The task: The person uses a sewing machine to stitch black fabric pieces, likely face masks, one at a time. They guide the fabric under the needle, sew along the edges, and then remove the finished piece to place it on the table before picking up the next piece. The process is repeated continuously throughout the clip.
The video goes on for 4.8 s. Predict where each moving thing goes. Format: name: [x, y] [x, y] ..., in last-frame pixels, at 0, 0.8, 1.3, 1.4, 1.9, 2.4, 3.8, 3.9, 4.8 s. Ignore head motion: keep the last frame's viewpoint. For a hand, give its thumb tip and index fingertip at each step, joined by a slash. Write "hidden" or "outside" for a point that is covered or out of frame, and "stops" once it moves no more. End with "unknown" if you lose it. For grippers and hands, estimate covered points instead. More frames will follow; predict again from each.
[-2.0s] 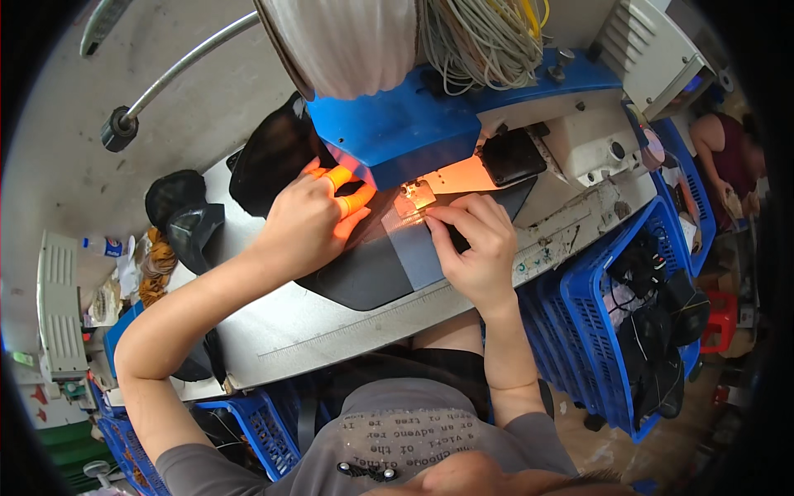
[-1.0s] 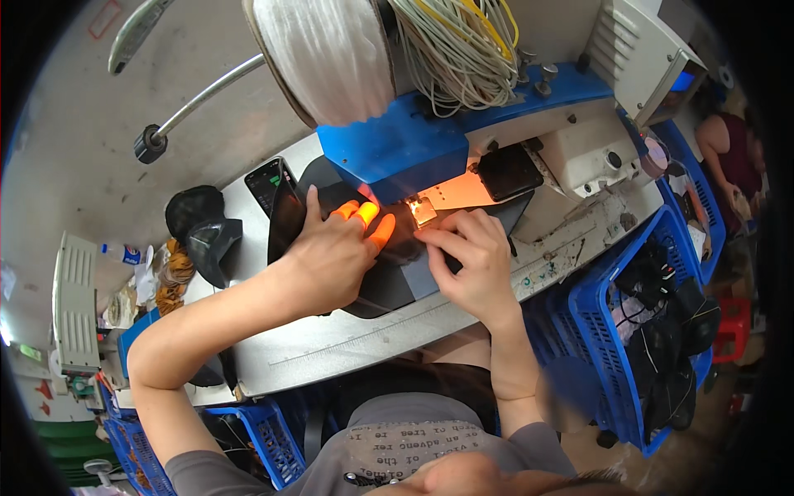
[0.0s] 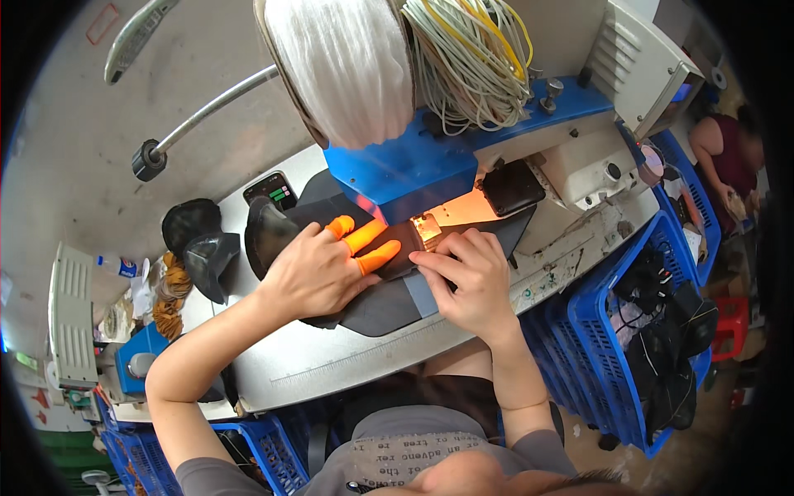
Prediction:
black fabric piece: [298, 242] [277, 232] [300, 283] [301, 282] [301, 293] [320, 351] [369, 373] [366, 373] [384, 373]
left hand: [376, 279]/[394, 243] [363, 252]/[376, 224] [388, 253]/[377, 227] [388, 250]/[375, 225] [383, 322]/[369, 272] [347, 410]/[343, 395] [329, 359]/[345, 358] unknown
right hand: [428, 268]/[419, 259] [443, 266]/[438, 260] [444, 266]/[438, 257] [445, 265]/[439, 256] [446, 259]/[441, 253] [380, 382]/[370, 361] [381, 336]/[393, 356] [381, 335]/[391, 355] [393, 338]/[388, 336]

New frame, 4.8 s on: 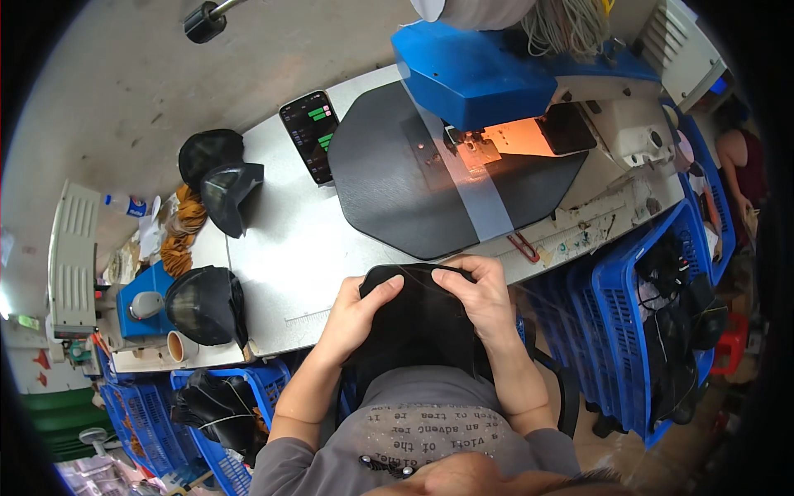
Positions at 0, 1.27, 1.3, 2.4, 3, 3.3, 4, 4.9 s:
black fabric piece: [417, 312] [190, 308] stops
black fabric piece: [231, 193] [231, 193] [231, 193] [350, 178] [340, 133] [340, 107] [348, 88] [344, 108]
left hand: [396, 277]/[408, 290] [241, 253]/[212, 233] [249, 238]/[215, 215] [445, 246]/[447, 205] [438, 189]/[449, 163] [430, 182]/[438, 155] [417, 164]/[429, 145] [407, 167]/[423, 150]
right hand: [432, 272]/[427, 270] [453, 247]/[450, 238] [453, 247]/[450, 238] [468, 223]/[480, 213] [468, 166]/[471, 161] [465, 156]/[468, 152] [489, 175]/[491, 168] [493, 182]/[496, 173]

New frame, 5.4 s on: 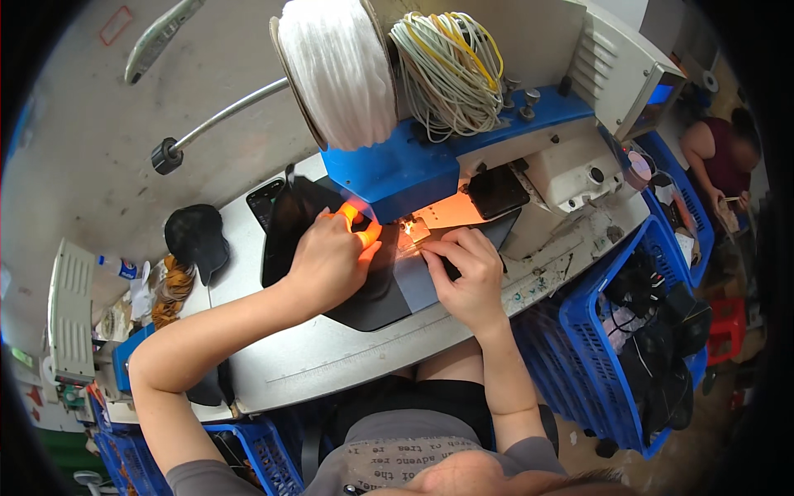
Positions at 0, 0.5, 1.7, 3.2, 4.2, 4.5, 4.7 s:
black fabric piece: [298, 236] [313, 251] [295, 286] [329, 344] [359, 371] stops
left hand: [370, 249]/[371, 234] [368, 277]/[373, 250] [375, 256]/[349, 264] [320, 400]/[323, 375] [341, 370]/[344, 349] stops
right hand: [429, 253]/[430, 247] [424, 256]/[426, 249] [426, 255]/[427, 250] [362, 382]/[355, 363] [377, 340]/[372, 344] [373, 336]/[367, 342] [374, 333]/[369, 339]

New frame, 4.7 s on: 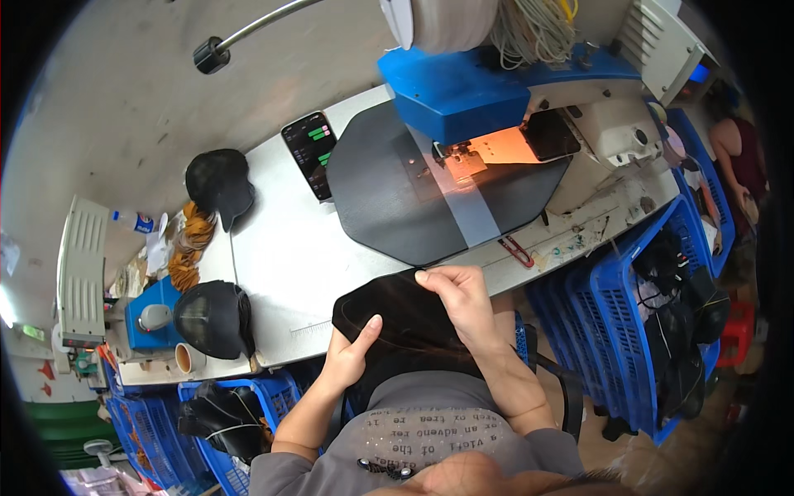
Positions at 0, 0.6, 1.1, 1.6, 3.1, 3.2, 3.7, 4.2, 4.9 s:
black fabric piece: [397, 317] [177, 301] [204, 316] stops
left hand: [377, 317]/[382, 295] [204, 337]/[192, 318] [286, 298]/[269, 249] [353, 288]/[342, 165] [548, 472]/[628, 272] [545, 473]/[619, 272] outside/[570, 299] [187, 428]/[213, 181] [241, 192]/[215, 159]
right hand: [418, 274]/[410, 281] [443, 258]/[436, 247] [442, 246]/[436, 237] [441, 247]/[436, 240] [437, 267]/[436, 245] [437, 257]/[433, 244] stops

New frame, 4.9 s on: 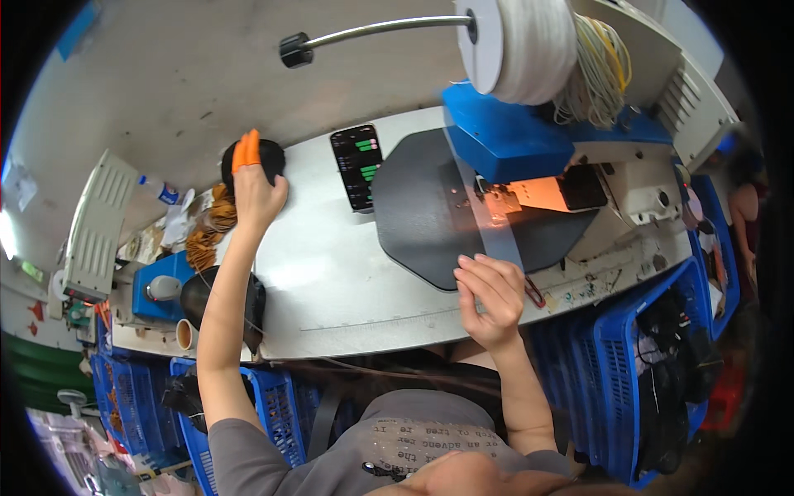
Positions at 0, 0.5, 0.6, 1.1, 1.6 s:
stack of black fabric pieces: [253, 165] [253, 171] [256, 170] [267, 185] [293, 184]
left hand: [278, 187]/[258, 149] [268, 201]/[269, 174] [271, 197]/[273, 174] [289, 213]/[291, 193] [321, 227]/[321, 201]

